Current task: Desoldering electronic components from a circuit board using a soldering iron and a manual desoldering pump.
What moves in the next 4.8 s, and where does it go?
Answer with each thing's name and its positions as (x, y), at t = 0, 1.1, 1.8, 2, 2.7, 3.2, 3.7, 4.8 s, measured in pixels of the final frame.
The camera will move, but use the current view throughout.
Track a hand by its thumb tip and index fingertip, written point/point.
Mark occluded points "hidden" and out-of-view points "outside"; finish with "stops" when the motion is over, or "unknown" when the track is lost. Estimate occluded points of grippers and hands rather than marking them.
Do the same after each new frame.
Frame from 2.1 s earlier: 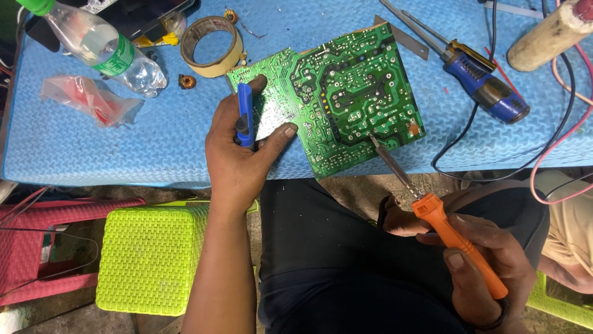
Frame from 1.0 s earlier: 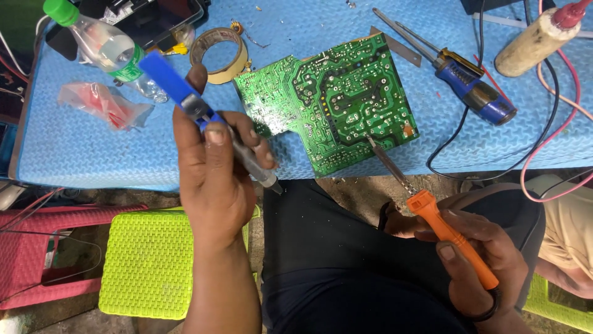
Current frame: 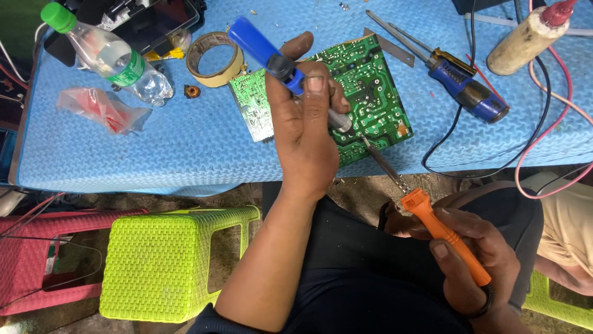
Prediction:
green circuit board: (354, 97) (354, 97) (354, 97) (354, 97) (354, 97) (354, 97) (336, 99) (329, 104)
blue and silver desoldering pump: (295, 82) (310, 83) (368, 106) (359, 111) (243, 97) (213, 129) (240, 99) (228, 124)
orange-handled soldering iron: (426, 213) (427, 215) (427, 216) (426, 217) (464, 202) (458, 206) (449, 207) (443, 205)
left hand: (313, 84)/(305, 45) (330, 86)/(319, 47) (390, 122)/(384, 76) (385, 120)/(386, 80) (170, 105)/(263, 105) (185, 109)/(222, 98) (272, 98)/(234, 62) (273, 127)/(248, 119)
right hand: (439, 243)/(442, 215) (439, 244)/(442, 217) (439, 246)/(442, 217) (442, 245)/(442, 215) (482, 240)/(493, 211) (476, 241)/(480, 209) (469, 239)/(470, 210) (464, 236)/(465, 209)

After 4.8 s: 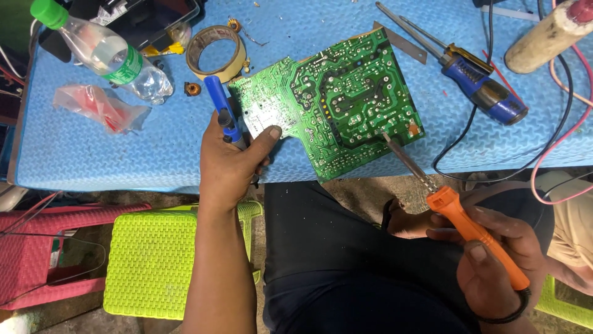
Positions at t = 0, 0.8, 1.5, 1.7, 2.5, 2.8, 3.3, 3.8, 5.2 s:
blue and silver desoldering pump: (229, 125) (233, 124) (236, 119) (236, 119) (234, 115) (231, 113) stops
orange-handled soldering iron: (454, 212) (453, 198) (455, 197) (457, 196) (484, 171) (483, 169) (478, 173) (477, 172) (469, 190)
left hand: (276, 129)/(250, 120) (271, 124)/(254, 118) (266, 119)/(259, 111) (266, 118)/(259, 110) (264, 115)/(257, 113) (261, 111)/(233, 78) (259, 104)/(244, 77) stops
right hand: (475, 245)/(478, 217) (472, 231)/(473, 195) (472, 229)/(472, 197) (477, 230)/(478, 194) (517, 194)/(510, 159) (518, 190)/(509, 163) (511, 199)/(502, 163) (516, 197)/(498, 162) (498, 220)/(491, 187)

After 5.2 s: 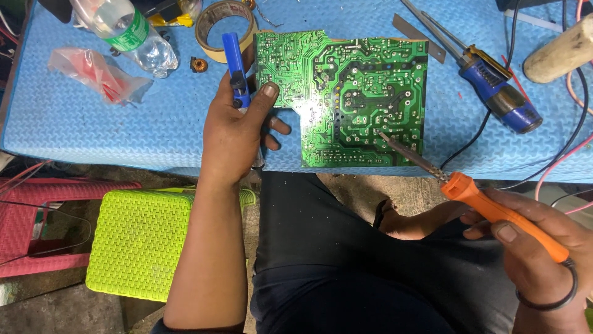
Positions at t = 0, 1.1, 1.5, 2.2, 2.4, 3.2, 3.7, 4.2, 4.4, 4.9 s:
blue and silver desoldering pump: (240, 88) (239, 89) (239, 89) (238, 92) (247, 97) (285, 109) (283, 111) (280, 96) (279, 91) (282, 83)
orange-handled soldering iron: (473, 197) (458, 212) (459, 211) (457, 212) (462, 208) (461, 209) (457, 212) (462, 209) (458, 212) (452, 218)
left hand: (271, 87)/(255, 53) (270, 88)/(255, 54) (271, 88)/(254, 52) (276, 93)/(249, 53) (292, 101)/(245, 45) (322, 117)/(286, 51) (322, 118)/(284, 53) (321, 112)/(288, 42) (318, 108)/(288, 38) (314, 103)/(293, 32)
right hand: (501, 228)/(496, 195) (466, 247)/(471, 216) (469, 247)/(472, 214) (466, 245)/(477, 212) (469, 242)/(479, 208) (472, 245)/(479, 211) (465, 248)/(476, 214) (476, 245)/(481, 211) (472, 248)/(476, 215) (464, 253)/(467, 217)

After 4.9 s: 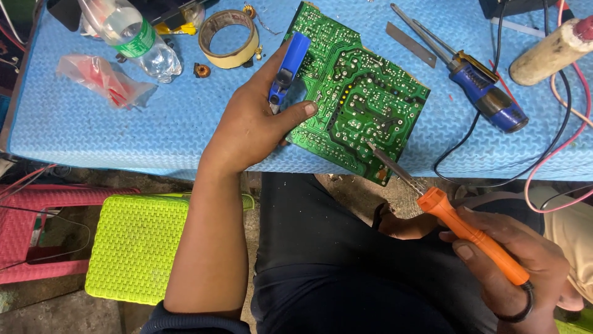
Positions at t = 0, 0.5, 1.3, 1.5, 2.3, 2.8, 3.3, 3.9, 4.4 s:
blue and silver desoldering pump: (282, 85) (278, 85) (214, 55) (258, 62) (331, 66) (330, 69) (338, 73) (385, 83) (381, 75)
left hand: (312, 104)/(292, 39) (314, 103)/(286, 32) (247, 54)/outside (281, 55)/(268, 15) (355, 64)/(352, 27) (355, 67)/(350, 32) (365, 72)/(359, 38) (419, 97)/(417, 77) (416, 94)/(413, 50)
right hand: (457, 246)/(459, 212) (458, 244)/(460, 211) (452, 247)/(453, 213) (453, 246)/(453, 214) (448, 248)/(452, 218) stops

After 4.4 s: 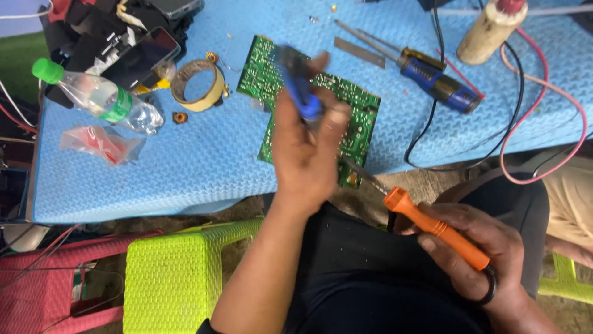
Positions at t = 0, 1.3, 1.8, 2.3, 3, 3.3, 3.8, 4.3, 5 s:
green circuit board: (355, 116) (306, 116) (296, 126) (295, 127) stops
blue and silver desoldering pump: (306, 100) (238, 145) (258, 181) (254, 181) stops
left hand: (339, 109)/(327, 73) (264, 147)/(263, 142) (283, 183)/(277, 172) (283, 183)/(271, 185) stops
right hand: (425, 240)/(426, 211) (428, 242)/(424, 219) (439, 245)/(436, 214) (434, 238)/(432, 207) (425, 238)/(422, 207) (423, 239)/(424, 207) (419, 239)/(414, 209) (416, 239)/(414, 210) (416, 243)/(413, 212)

